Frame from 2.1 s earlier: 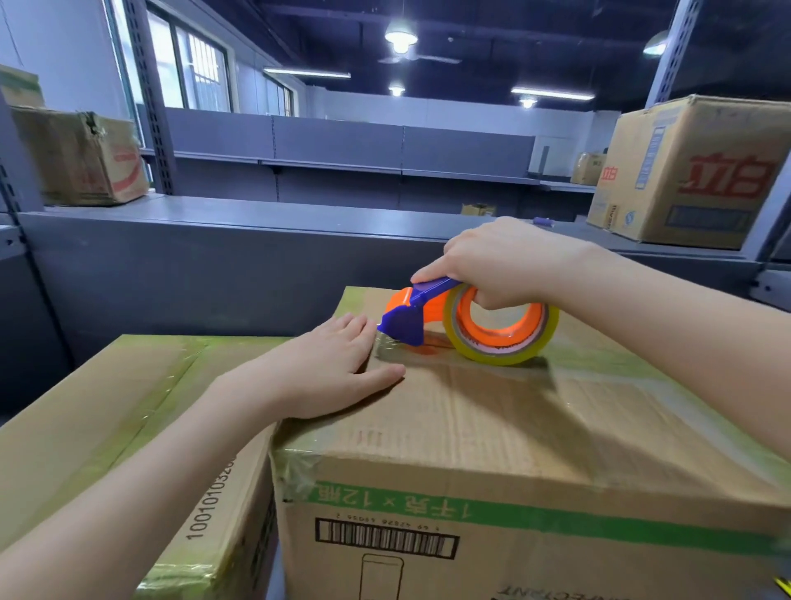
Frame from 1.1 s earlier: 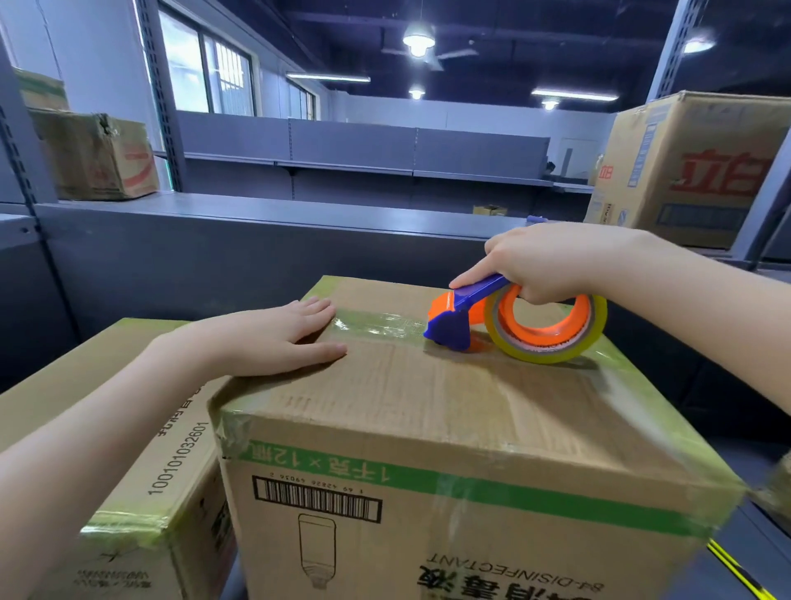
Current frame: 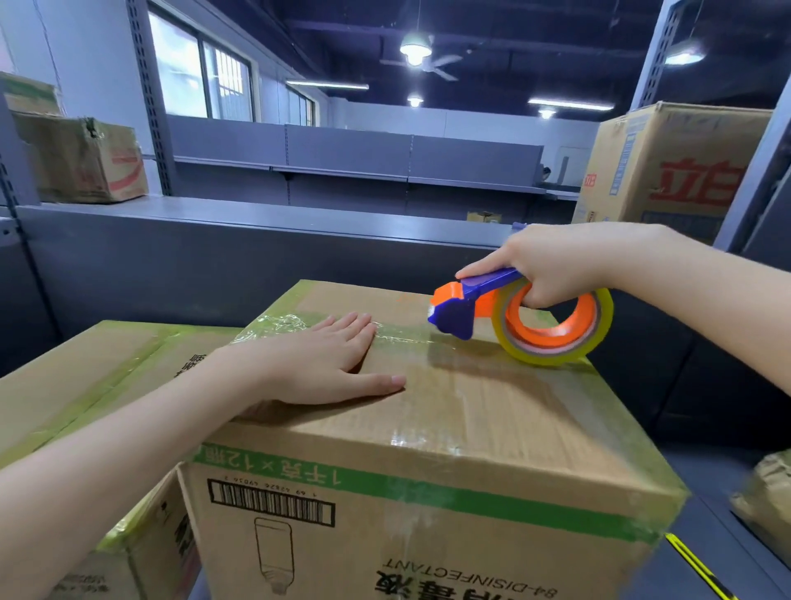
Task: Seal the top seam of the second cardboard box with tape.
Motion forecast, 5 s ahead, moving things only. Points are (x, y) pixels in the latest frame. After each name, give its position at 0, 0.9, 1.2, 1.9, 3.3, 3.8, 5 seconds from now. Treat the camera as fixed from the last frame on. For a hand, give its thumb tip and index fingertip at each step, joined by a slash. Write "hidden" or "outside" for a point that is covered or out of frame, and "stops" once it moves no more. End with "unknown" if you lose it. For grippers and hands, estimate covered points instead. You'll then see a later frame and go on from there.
orange and blue tape dispenser with tape roll: (525, 315) (561, 330) (570, 333) (651, 351) (682, 378) (676, 360) (625, 285)
left hand: (402, 381)/(382, 319) (483, 394)/(454, 330) (483, 399)/(456, 328) (513, 394)/(457, 336) (621, 420)/(581, 351) (616, 419)/(580, 352) (480, 338)/(473, 321)
right hand: (514, 289)/(443, 275) (549, 297)/(473, 288) (563, 298)/(483, 282) (642, 317)/(551, 304) (667, 348)/(592, 323) (659, 328)/(584, 320) (610, 302)/(616, 216)

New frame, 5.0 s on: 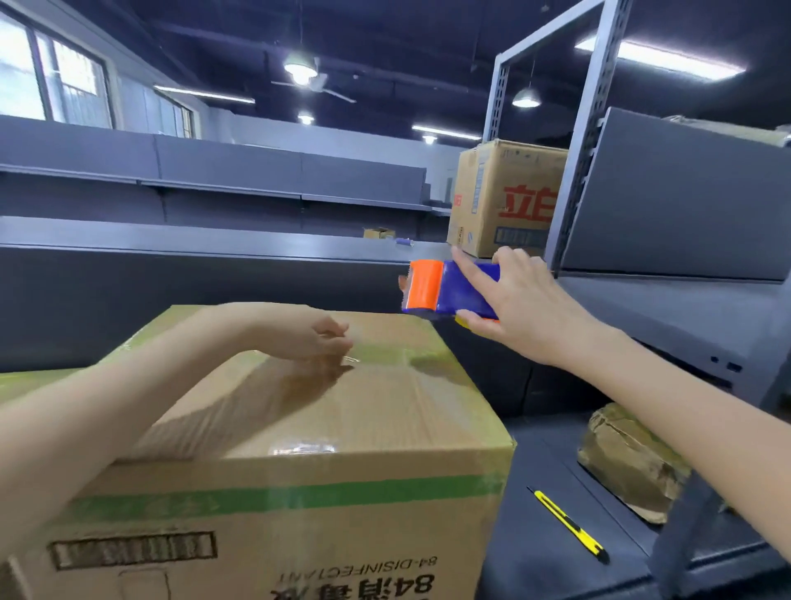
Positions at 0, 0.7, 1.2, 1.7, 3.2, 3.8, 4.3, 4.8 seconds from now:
orange and blue tape dispenser with tape roll: (460, 288) (251, 333) (251, 333) (251, 333) (273, 325) (165, 353) (5, 408) (74, 498)
cardboard disinfectant box with green stripe: (272, 464) (272, 464) (284, 499) (225, 522) (279, 506) stops
left hand: (355, 346)/(351, 331) (168, 342)/(189, 321) (140, 366)/(151, 371) (94, 536)/(212, 380) (244, 351)/(236, 362) (127, 372)/(141, 381) (86, 401)/(101, 407) outside
right hand: (452, 303)/(451, 232) (184, 368)/(243, 278) (177, 437)/(171, 398) (109, 532)/(237, 391) (293, 322)/(297, 307) (130, 341)/(170, 278) (128, 403)/(54, 292) (103, 479)/(67, 375)

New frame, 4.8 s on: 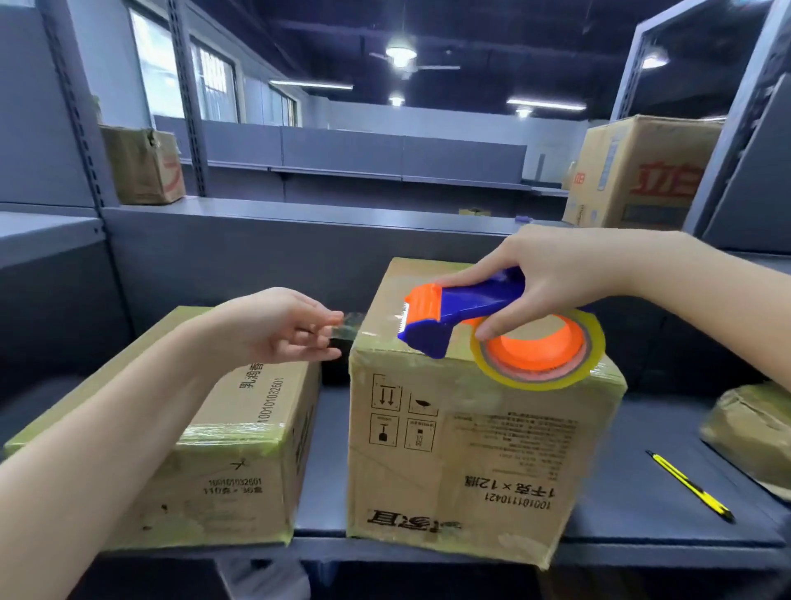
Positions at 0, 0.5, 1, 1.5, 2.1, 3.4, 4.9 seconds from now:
orange and blue tape dispenser with tape roll: (504, 322) (534, 333) (531, 334) (533, 336) (560, 338) (725, 377) (665, 413)
left hand: (347, 322)/(341, 330) (354, 337)/(334, 347) (362, 349)/(348, 385) (451, 377)/(447, 353) (429, 375)/(423, 352) (491, 386)/(483, 353) (590, 391)/(573, 371)
right hand: (468, 332)/(421, 283) (479, 333)/(440, 304) (477, 329)/(439, 303) (481, 338)/(439, 302) (514, 338)/(468, 300) (682, 384)/(621, 333) (632, 444)/(592, 406)

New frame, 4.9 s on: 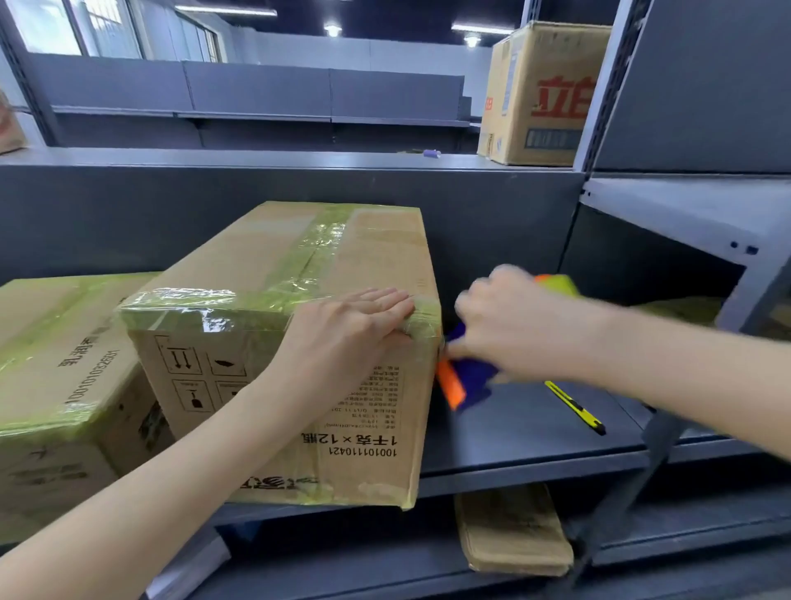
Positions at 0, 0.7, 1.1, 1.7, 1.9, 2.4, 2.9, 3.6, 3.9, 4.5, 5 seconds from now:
orange and blue tape dispenser with tape roll: (501, 344) (517, 310) (380, 223) (268, 236) (274, 242) stops
left hand: (400, 330)/(402, 310) (408, 347)/(401, 301) (243, 284)/(253, 250) (102, 295)/(97, 346) (125, 306)/(123, 347) (123, 318)/(114, 341) (173, 307)/(200, 282) (322, 324)/(338, 295) (414, 319)/(421, 293) (431, 342)/(416, 295) (427, 325)/(426, 314)
right hand: (454, 380)/(425, 345) (467, 288)/(441, 252) (371, 234)/(373, 170) (189, 263)/(191, 229) (143, 321)/(129, 281) (153, 317)/(121, 282) (244, 305)/(227, 276) (410, 283)/(381, 260) (440, 328)/(405, 312) (413, 326)/(395, 305) (444, 288)/(406, 297)

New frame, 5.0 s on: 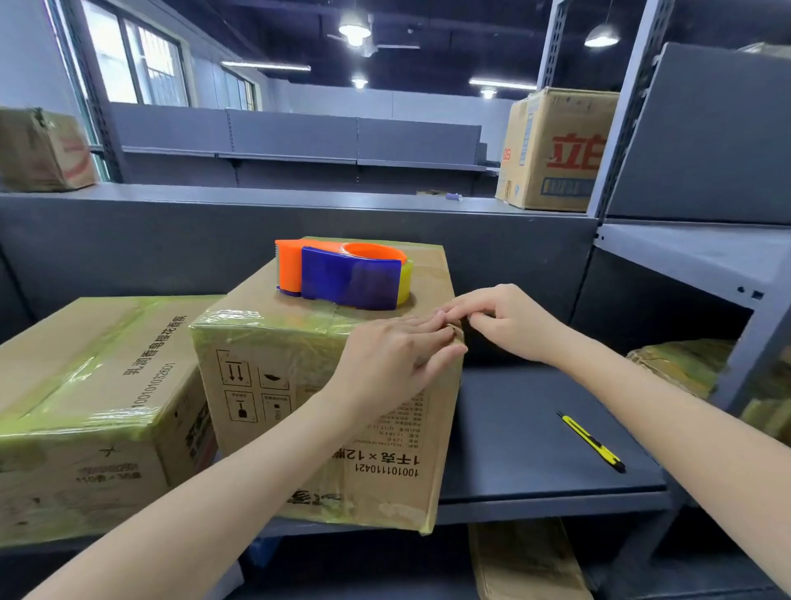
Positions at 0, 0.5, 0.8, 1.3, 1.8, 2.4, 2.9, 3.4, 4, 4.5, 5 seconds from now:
orange and blue tape dispenser with tape roll: (344, 273) (344, 273) (344, 273) (344, 273) (344, 273) (344, 273) (344, 273) (344, 273) (366, 232) (374, 208) (381, 237)
cardboard disinfectant box with green stripe: (334, 377) (341, 393) (341, 393) (378, 390) (356, 387) (355, 395) (380, 377) (360, 360) stops
left hand: (459, 346)/(456, 337) (451, 354)/(442, 330) (432, 360)/(452, 318) (413, 365)/(424, 307) (300, 347)/(337, 322) (507, 392)/(462, 310) (278, 361)/(340, 315) (292, 318)/(322, 305) (363, 238)/(353, 238) (354, 207)/(364, 221) (333, 240)/(341, 244)
right hand: (472, 316)/(438, 323) (448, 292)/(410, 283) (451, 296)/(411, 283) (429, 300)/(424, 283) (418, 329)/(413, 305) (452, 311)/(427, 303) (373, 362)/(364, 302) (351, 336)/(348, 286) (354, 329)/(351, 288) (388, 257)/(421, 215) (390, 236)/(363, 189)

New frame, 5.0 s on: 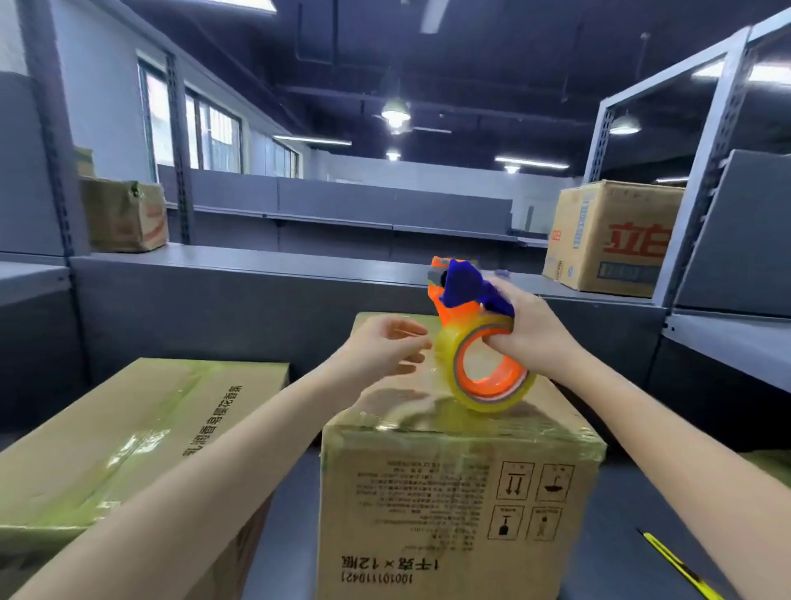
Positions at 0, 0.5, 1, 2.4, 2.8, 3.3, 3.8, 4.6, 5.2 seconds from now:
orange and blue tape dispenser with tape roll: (480, 336) (461, 349) (458, 353) (485, 426) (475, 432) (499, 453) (522, 447) (661, 461) (776, 508)
left hand: (428, 337)/(436, 341) (407, 294)/(410, 323) (407, 329)/(411, 332) (319, 410)/(298, 424) (330, 418)/(307, 457) (375, 427)/(371, 400) (380, 464)/(382, 428) (471, 503)/(464, 447) (450, 447)/(456, 421)
right hand: (483, 334)/(461, 287) (466, 336)/(443, 282) (456, 341)/(436, 265) (471, 363)/(390, 358) (469, 374)/(387, 366) (468, 381)/(383, 375) (476, 375)/(394, 366) (589, 387)/(501, 381) (695, 428)/(602, 415)

